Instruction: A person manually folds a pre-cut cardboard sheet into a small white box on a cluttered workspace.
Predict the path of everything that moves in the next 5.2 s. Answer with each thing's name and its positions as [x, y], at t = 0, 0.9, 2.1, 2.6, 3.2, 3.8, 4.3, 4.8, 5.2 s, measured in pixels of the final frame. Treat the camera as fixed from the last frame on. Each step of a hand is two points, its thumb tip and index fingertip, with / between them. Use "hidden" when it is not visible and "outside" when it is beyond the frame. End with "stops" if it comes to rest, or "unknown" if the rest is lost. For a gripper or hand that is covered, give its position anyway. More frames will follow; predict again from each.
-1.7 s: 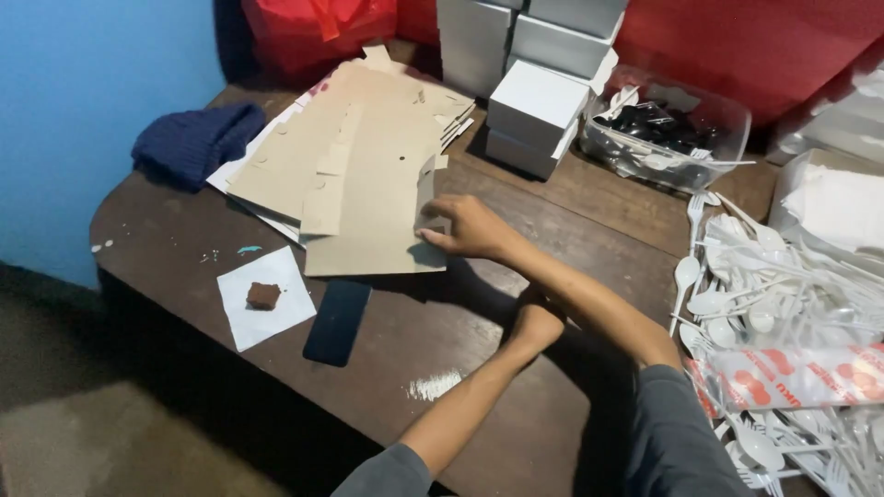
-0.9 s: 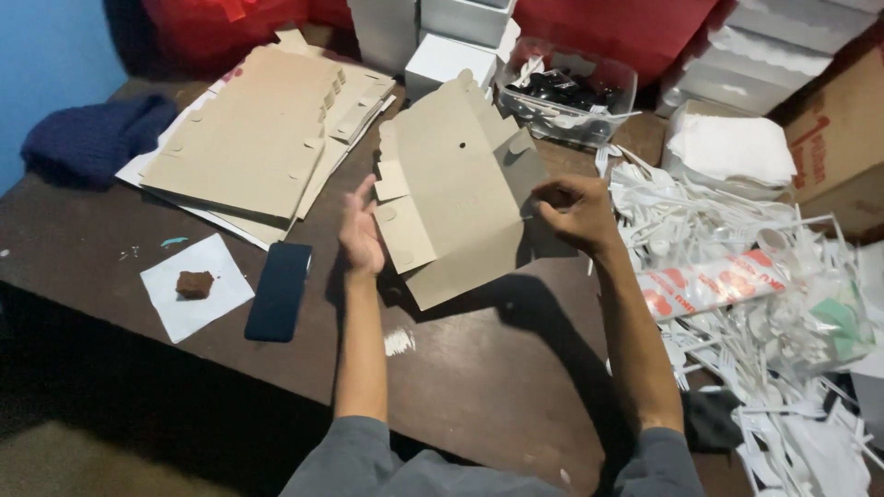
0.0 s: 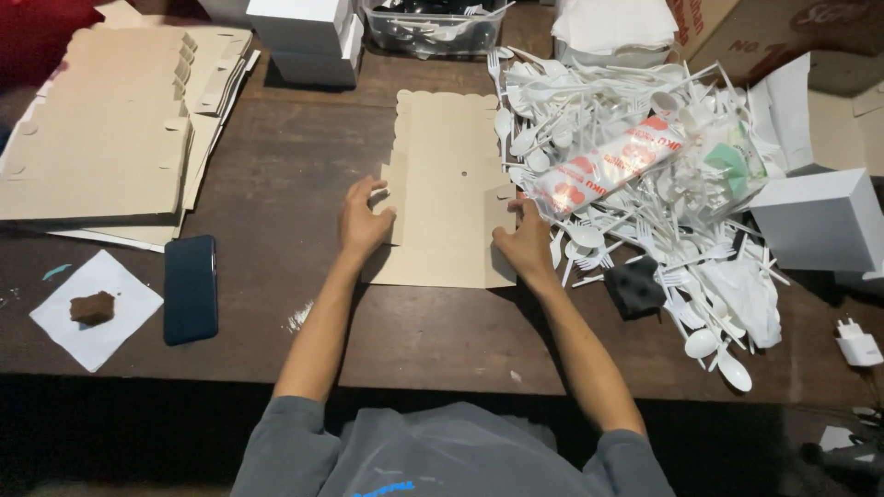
tan and white cardboard box sheet: [442, 189] [438, 189] [439, 171] [441, 172] [440, 168] [441, 169] [435, 175] [429, 182] [426, 190]
left hand: [393, 210]/[384, 182] [432, 290]/[428, 232] [438, 233]/[437, 215] [427, 236]/[431, 217] [451, 229]/[449, 211] [404, 237]/[409, 209] [407, 247]/[401, 204] [393, 247]/[386, 254] [390, 234]/[362, 192]
right hand: [499, 232]/[508, 213] [487, 241]/[504, 230] [444, 238]/[448, 218] [459, 238]/[465, 215] [448, 234]/[460, 214] [472, 242]/[473, 215] [467, 247]/[468, 214] [468, 245]/[476, 247] [460, 270]/[458, 242]

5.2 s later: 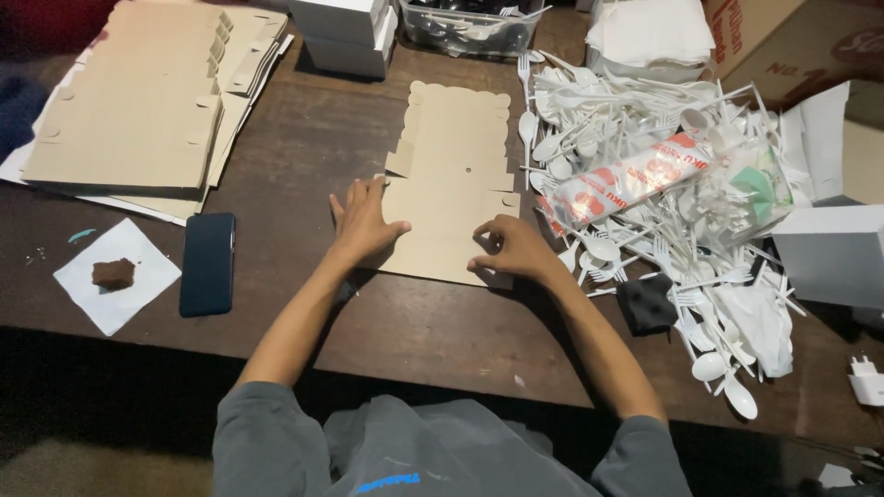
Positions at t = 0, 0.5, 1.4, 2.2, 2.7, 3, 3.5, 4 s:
tan and white cardboard box sheet: [447, 185] [435, 210] [442, 205] [439, 183] stops
left hand: [408, 225]/[384, 182] [379, 235]/[379, 189] [381, 235]/[379, 214] [436, 227]/[443, 217] [436, 251]/[445, 235] [435, 247]/[433, 242] [399, 240]/[395, 239] [431, 241]/[429, 241]
right hand: [474, 267]/[475, 239] [521, 243]/[490, 221] [515, 232]/[506, 220] [466, 225]/[466, 215] [440, 251]/[441, 236] [444, 241]/[447, 238] [482, 233]/[487, 238] [449, 242]/[450, 239]

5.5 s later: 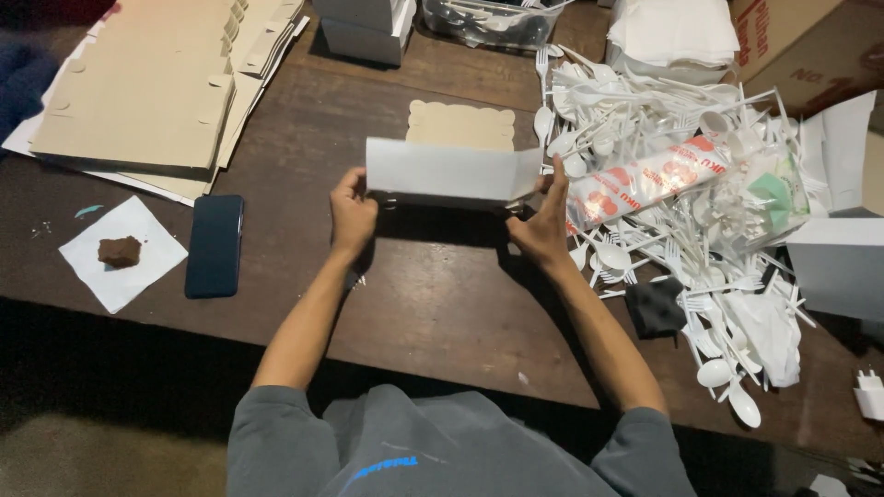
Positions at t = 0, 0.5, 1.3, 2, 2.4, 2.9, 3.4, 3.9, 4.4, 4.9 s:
tan and white cardboard box sheet: [454, 166] [453, 202] [451, 206] [461, 209] [458, 236] [459, 248] [453, 251] [452, 256] [460, 255] [460, 254]
left hand: [371, 196]/[368, 160] [357, 221]/[385, 215] [400, 192]/[394, 147] [410, 187]/[418, 165] [423, 190]/[426, 177] [393, 196]/[430, 188] [468, 187]/[465, 186] [461, 190]/[455, 189] [431, 185]/[425, 186] [465, 189]/[461, 188]
right hand: [512, 212]/[569, 154] [521, 238]/[513, 210] [485, 217]/[536, 149] [501, 200]/[514, 171] [503, 187]/[507, 171] [479, 183]/[480, 171] [479, 187]/[480, 186] [473, 191]/[474, 193] stops

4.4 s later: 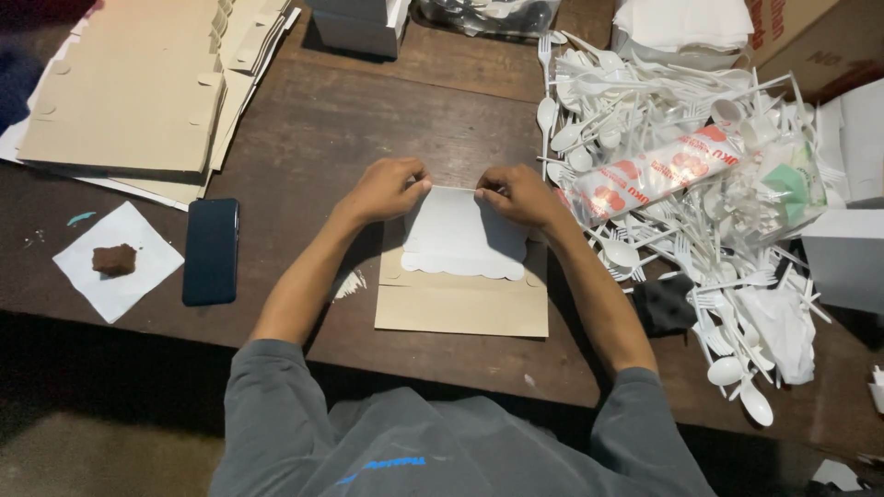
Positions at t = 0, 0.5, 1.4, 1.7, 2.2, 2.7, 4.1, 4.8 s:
tan and white cardboard box sheet: [463, 257] [462, 256] [449, 262] [447, 260] [456, 247] [459, 237] [461, 240] [467, 262]
left hand: [431, 185]/[425, 187] [467, 189]/[463, 187] [459, 186]/[456, 187] [458, 182]/[453, 184] [404, 191]/[427, 159] [414, 171]/[419, 168] [429, 151]/[425, 173] [441, 190]/[440, 166]
right hand: [479, 195]/[479, 196] [474, 192]/[476, 192] [496, 194]/[503, 199] [500, 192]/[507, 195] [531, 197]/[503, 180] [529, 187]/[533, 197] [511, 158]/[522, 136] [453, 210]/[450, 193]

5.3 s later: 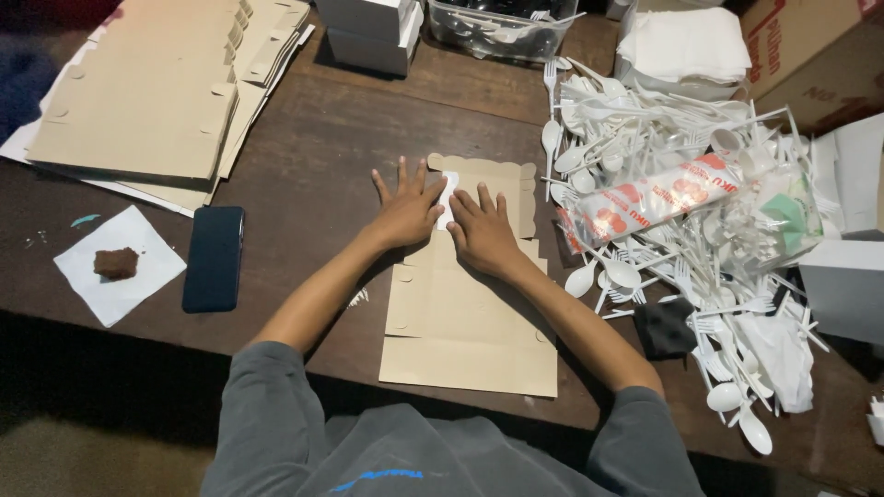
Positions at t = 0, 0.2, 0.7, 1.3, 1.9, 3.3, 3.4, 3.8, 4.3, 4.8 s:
tan and white cardboard box sheet: [471, 276] [470, 277] [468, 274] [470, 277] [474, 273] [474, 274] [474, 277] [474, 276] [474, 279] [450, 269]
left hand: [443, 206]/[443, 181] [445, 205]/[443, 177] [443, 207]/[445, 179] [444, 219]/[443, 202] [451, 207]/[445, 186] [445, 186]/[448, 162] [444, 187]/[444, 158] [445, 193]/[446, 169] [442, 207]/[441, 183] [427, 196]/[428, 167]
right hand: [446, 221]/[448, 200] [445, 221]/[449, 196] [449, 212]/[453, 185] [451, 211]/[456, 185] [457, 210]/[455, 185] [452, 188]/[454, 164] [454, 189]/[456, 165] [451, 189]/[456, 165] [451, 190]/[456, 165] [501, 175]/[513, 167]

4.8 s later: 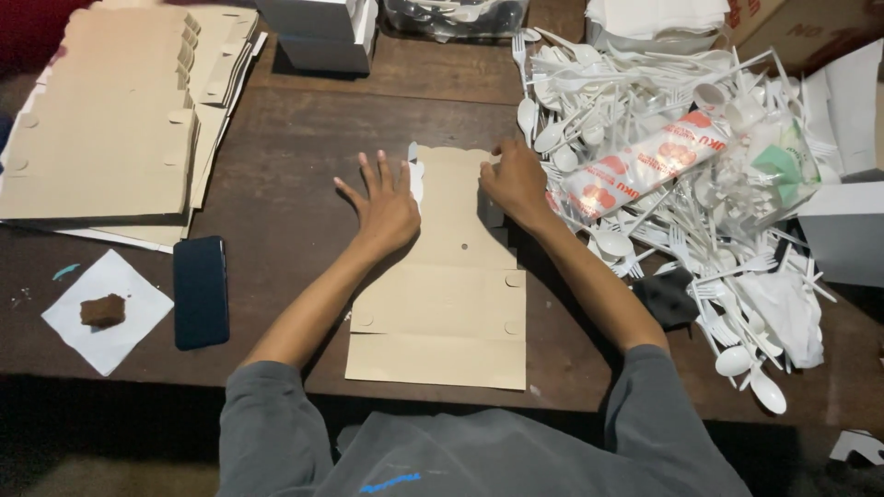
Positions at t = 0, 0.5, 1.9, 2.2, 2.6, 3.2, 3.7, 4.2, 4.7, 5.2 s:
left hand: [408, 196]/[405, 166] [423, 192]/[434, 151] [469, 191]/[467, 162] [468, 192]/[467, 161] [468, 194]/[467, 163] [466, 199]/[460, 151] [473, 197]/[468, 160] [474, 193]/[468, 160] [466, 198]/[467, 162] [460, 188]/[453, 152]
right hand: [482, 164]/[494, 153] [471, 194]/[484, 172] [483, 201]/[474, 174] [487, 214]/[476, 196] [496, 230]/[478, 213] [476, 193]/[470, 162] [472, 185]/[476, 162] [471, 189]/[477, 155] [478, 210]/[479, 181] [501, 215]/[518, 185]

